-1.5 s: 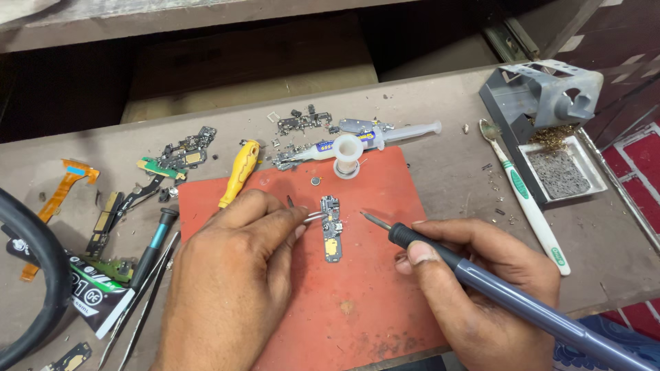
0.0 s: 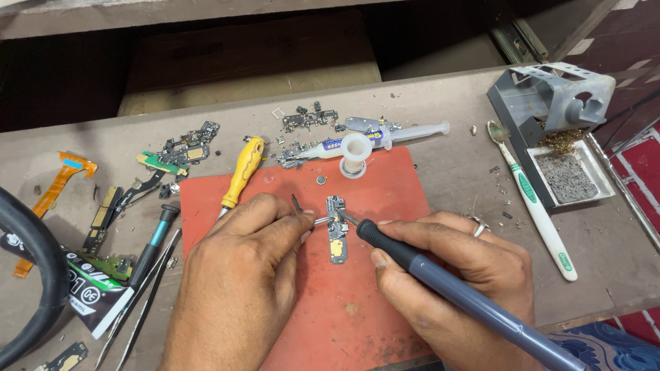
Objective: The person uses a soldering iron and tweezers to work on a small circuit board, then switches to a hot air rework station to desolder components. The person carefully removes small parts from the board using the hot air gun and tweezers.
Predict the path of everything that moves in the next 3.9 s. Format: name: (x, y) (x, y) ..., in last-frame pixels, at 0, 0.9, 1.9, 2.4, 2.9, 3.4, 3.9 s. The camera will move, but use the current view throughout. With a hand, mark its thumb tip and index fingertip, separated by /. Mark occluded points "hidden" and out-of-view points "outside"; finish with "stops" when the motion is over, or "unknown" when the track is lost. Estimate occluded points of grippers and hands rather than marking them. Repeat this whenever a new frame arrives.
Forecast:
right hand: (382, 260)/(385, 225) (385, 252)/(390, 225) (384, 251)/(390, 225) (382, 252)/(388, 224) (383, 252)/(389, 225) (389, 248)/(393, 224) (388, 248)/(391, 225)

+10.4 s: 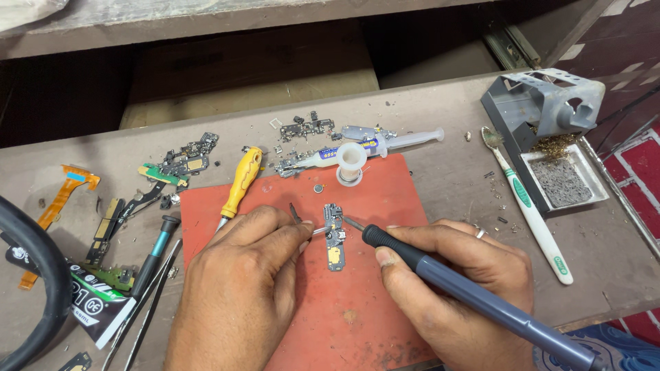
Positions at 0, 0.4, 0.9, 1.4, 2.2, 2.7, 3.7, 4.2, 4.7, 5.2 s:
blue-grey soldering iron: (462, 291) (469, 289) (504, 271) (514, 265) (493, 129) (458, 127) (454, 144) (454, 144) (454, 144) hidden
curved metal tweezers: (315, 232) (316, 229) (314, 218) (328, 221) (336, 183) (348, 120) (338, 171) (333, 197) (367, 214) (550, 315)
left hand: (295, 252)/(310, 229) (295, 251)/(309, 226) (304, 233)/(309, 216) (313, 240)/(326, 216) (314, 200)/(316, 199) (345, 133)/(349, 117) (356, 115)/(357, 86) (329, 195)/(332, 179) (351, 216)/(350, 211) (309, 175)/(306, 159)
right hand: (388, 255)/(391, 230) (393, 255)/(396, 233) (425, 238)/(439, 215) (436, 234)/(451, 214) (440, 123)/(444, 126) (406, 127)/(413, 129) (409, 160)/(437, 150) (360, 224)/(354, 204) (368, 230)/(376, 217) (350, 171)/(357, 146)

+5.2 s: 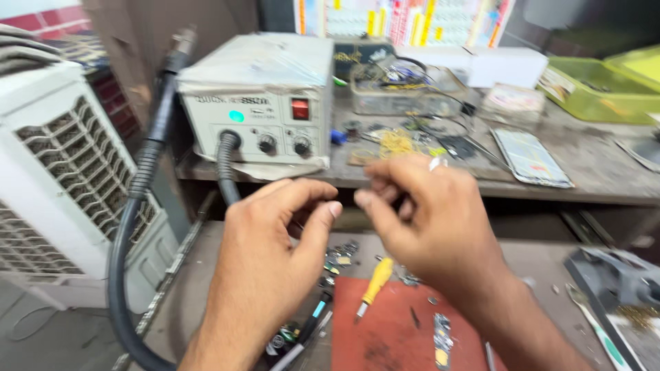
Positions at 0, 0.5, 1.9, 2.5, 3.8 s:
black hot air gun with hose: (165, 103) (165, 103) (222, 86) (208, 50) hidden
left hand: (335, 202)/(332, 188) (220, 126)/(201, 97) (219, 106)/(207, 100) (208, 90)/(192, 69) (257, 191)/(279, 89)
right hand: (368, 199)/(374, 177) (349, 109)/(361, 80) (223, 108)/(211, 123) (214, 101)/(215, 82) (356, 162)/(346, 118)

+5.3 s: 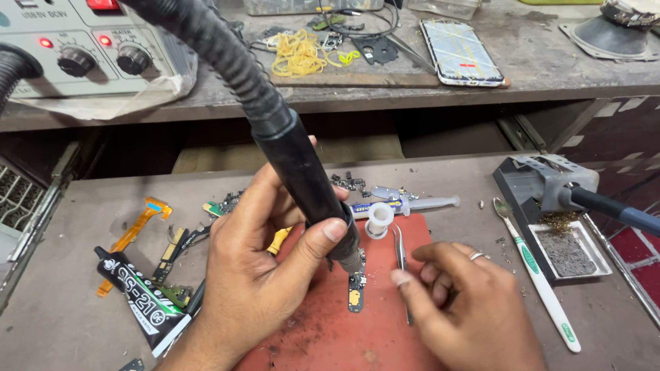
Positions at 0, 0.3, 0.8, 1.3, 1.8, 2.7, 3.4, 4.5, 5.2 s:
curved metal tweezers: (402, 270) (408, 261) (453, 253) (424, 272) (420, 278) (411, 277) (407, 275) (402, 278) (402, 278)
black hot air gun with hose: (307, 180) (309, 182) (289, 186) (252, 203) (255, 204) (257, 206) stops
left hand: (338, 227)/(308, 144) (338, 226)/(306, 145) (319, 218)/(291, 157) (284, 226)/(255, 178) (286, 230)/(256, 178) (288, 232)/(260, 182) (288, 234)/(260, 183) stops
right hand: (403, 277)/(419, 258) (401, 275)/(420, 274) (453, 263)/(464, 260) (423, 283)/(418, 261) (423, 287)/(415, 264) (419, 287)/(408, 268) (430, 296)/(391, 271) (439, 298)/(402, 268) (438, 299)/(400, 267)

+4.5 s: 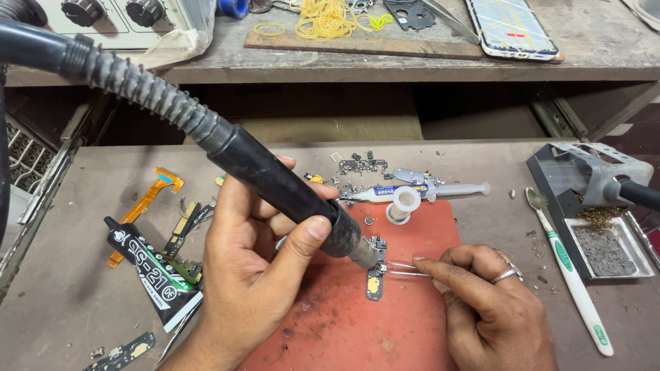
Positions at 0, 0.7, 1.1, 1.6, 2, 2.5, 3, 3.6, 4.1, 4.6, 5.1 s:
right hand: (462, 296)/(426, 262) (462, 297)/(424, 261) (460, 296)/(424, 261) (457, 293)/(425, 261) (457, 294)/(426, 261) (456, 293)/(425, 261) (456, 293)/(426, 261) (455, 293)/(426, 261) (459, 298)/(429, 262) (458, 289)/(431, 273) (452, 284)/(434, 273)

